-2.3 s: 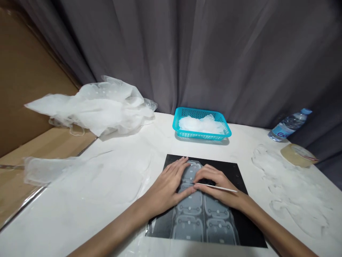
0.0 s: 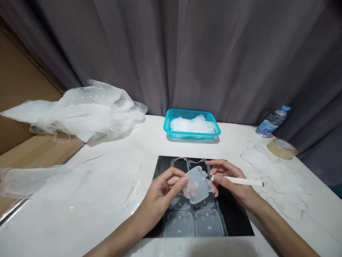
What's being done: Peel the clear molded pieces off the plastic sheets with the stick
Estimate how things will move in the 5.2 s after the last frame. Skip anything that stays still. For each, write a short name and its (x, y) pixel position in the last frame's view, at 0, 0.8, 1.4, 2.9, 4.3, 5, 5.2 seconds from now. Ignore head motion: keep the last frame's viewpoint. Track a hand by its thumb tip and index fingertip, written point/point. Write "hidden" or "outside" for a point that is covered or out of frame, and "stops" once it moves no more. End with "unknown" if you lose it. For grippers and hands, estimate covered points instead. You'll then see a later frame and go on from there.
white craft knife stick: (236, 181) (239, 193) (239, 195) (231, 182) (240, 215) (247, 153) (269, 150)
clear molded plastic sheet: (193, 208) (193, 208) (193, 208) (191, 199) (193, 196) (192, 199) (192, 203)
clear molded plastic piece: (204, 202) (204, 202) (204, 202) (204, 202) (204, 202) (223, 146) (244, 135)
left hand: (188, 179)/(188, 184) (185, 176)/(183, 178) (190, 183)/(190, 184) (202, 210)/(199, 182) (204, 207)/(204, 175) (206, 210)/(195, 161) (204, 210)/(193, 161)
right hand: (215, 175)/(207, 169) (207, 180)/(208, 188) (206, 191)/(206, 191) (210, 175)/(205, 170) (213, 204)/(211, 205) (237, 145)/(230, 147) (250, 135)/(244, 138)

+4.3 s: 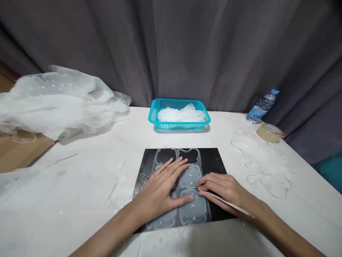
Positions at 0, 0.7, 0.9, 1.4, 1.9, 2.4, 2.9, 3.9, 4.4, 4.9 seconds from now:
white craft knife stick: (227, 203) (234, 140) (257, 136) (232, 173) (241, 169) (239, 183) (236, 193) (235, 187) (213, 191) (194, 208)
clear molded plastic sheet: (178, 190) (177, 193) (177, 197) (177, 207) (177, 207) (177, 207) (177, 207) (177, 207) (177, 207) (169, 210)
clear molded plastic piece: (191, 176) (211, 134) (231, 122) (192, 186) (190, 180) (190, 176) (189, 182) (189, 176) hidden hidden
clear molded plastic piece: (162, 174) (162, 174) (162, 174) (162, 174) (162, 174) (162, 174) (162, 174) (162, 174) (162, 174) (156, 188)
left hand: (192, 199)/(192, 166) (194, 201)/(182, 153) (192, 201)/(180, 154) (195, 192)/(196, 182) (180, 176)/(191, 168) (185, 177)/(194, 169) (186, 177)/(198, 174) (181, 173)/(189, 168) (165, 116)/(165, 112) (160, 205)/(167, 172)
right hand: (201, 194)/(199, 196) (225, 133)/(218, 136) (237, 121)/(232, 126) (209, 171)/(200, 176) (215, 162)/(207, 164) (207, 173)/(205, 177) (203, 178)/(202, 184) (205, 169)/(203, 177) (201, 172)/(196, 178) (174, 210)/(168, 207)

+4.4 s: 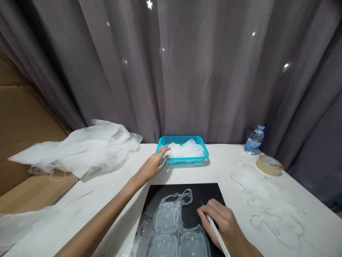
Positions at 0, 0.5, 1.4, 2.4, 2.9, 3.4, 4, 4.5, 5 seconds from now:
white craft knife stick: (216, 232) (197, 252) (194, 242) outside (223, 166) (218, 209) (210, 211) (219, 206) (218, 234)
clear molded plastic sheet: (178, 232) (179, 247) (180, 249) (179, 254) (179, 247) (177, 255) outside stops
clear molded plastic piece: (168, 217) (163, 223) (158, 225) (162, 224) (201, 158) (178, 212) (172, 227) (172, 225) (170, 219)
left hand: (172, 155)/(173, 150) (166, 248)/(174, 209) (174, 252)/(173, 202) (175, 251)/(172, 197) (172, 247)/(166, 195) (164, 233)/(170, 209) (161, 217)/(171, 213) (173, 222)/(174, 230) (169, 215)/(170, 222)
right hand: (204, 210)/(200, 216) (179, 253)/(173, 249) (177, 245)/(172, 244) (180, 244)/(172, 240) (210, 160)/(206, 160) (199, 203)/(194, 208) (198, 211)/(192, 216) (203, 197)/(193, 198) (189, 215)/(190, 230)

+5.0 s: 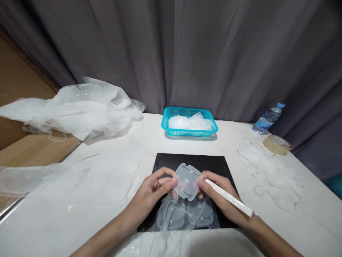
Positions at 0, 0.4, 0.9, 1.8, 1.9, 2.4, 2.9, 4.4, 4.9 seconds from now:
white craft knife stick: (229, 197) (236, 197) (233, 196) (226, 172) (221, 148) (206, 225) (224, 167) (230, 197) (230, 200)
clear molded plastic sheet: (186, 213) (186, 213) (186, 213) (185, 212) (183, 211) (175, 209) (184, 196) (189, 190) (190, 190)
clear molded plastic piece: (188, 181) (188, 178) (188, 179) (192, 167) (197, 142) hidden hidden hidden hidden
clear molded plastic piece: (201, 212) (201, 212) (201, 212) (201, 212) (201, 212) (200, 209) (199, 205) (199, 182) (200, 181)
left hand: (179, 179)/(178, 184) (177, 177)/(178, 183) (179, 179)/(179, 183) (175, 180)/(177, 177) (171, 180)/(172, 173) (155, 199)/(165, 200) (177, 159)/(170, 169) (196, 192)/(204, 183) (197, 191)/(204, 188)
right hand: (199, 180)/(198, 192) (206, 171)/(198, 183) (204, 174)/(198, 182) (200, 155)/(199, 162) (201, 134)/(200, 140) (188, 227)/(186, 215) (206, 159)/(207, 164) (208, 201)/(207, 200) (210, 198)/(208, 201)

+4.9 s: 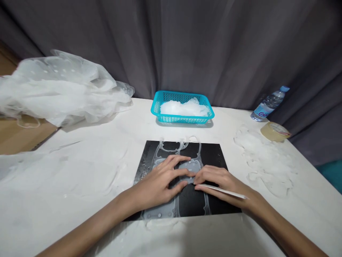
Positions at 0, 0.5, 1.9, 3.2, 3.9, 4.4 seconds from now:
white craft knife stick: (221, 190) (222, 204) (217, 179) (220, 185) (216, 204) (215, 203)
clear molded plastic sheet: (179, 180) (179, 180) (178, 168) (179, 169) (176, 168) (176, 167)
clear molded plastic piece: (190, 171) (190, 171) (188, 167) (189, 165) (186, 166) (186, 165)
left hand: (186, 181)/(195, 177) (187, 181)/(194, 176) (182, 187)/(197, 185) (186, 185)/(189, 185) (192, 173)/(192, 182) (191, 174)/(189, 179)
right hand: (199, 189)/(197, 191) (196, 189)/(194, 188) (193, 177)/(191, 180) (197, 178)/(189, 176) (194, 180)/(188, 173) (193, 179)/(189, 173)

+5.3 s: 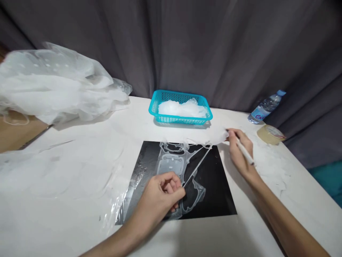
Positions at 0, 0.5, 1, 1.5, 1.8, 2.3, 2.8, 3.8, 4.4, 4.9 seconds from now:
white craft knife stick: (242, 148) (254, 161) (243, 193) (229, 202) (229, 207) (229, 210) (227, 213) (221, 208) (221, 211) (224, 212)
clear molded plastic sheet: (181, 171) (175, 191) (169, 198) stops
clear molded plastic piece: (218, 137) (204, 158) (190, 186) (188, 178) (188, 178) (186, 178) (184, 183) (184, 181) (183, 182) (186, 185)
left hand: (181, 192)/(178, 193) (187, 175)/(184, 171) (181, 179)/(187, 181) (173, 179)/(186, 177) (172, 181)/(186, 179) (178, 184)/(188, 179) (179, 187)/(187, 185) (178, 182)/(183, 185) (175, 184)/(184, 183) (174, 187)/(185, 186)
right hand: (231, 132)/(226, 132) (226, 148)/(217, 150) (210, 182)/(198, 172) (204, 182)/(199, 170) (206, 178)/(199, 174) (205, 181)/(197, 177) (202, 185)/(197, 180) (201, 183)/(195, 180) (198, 187)/(193, 183) (200, 186)/(195, 182)

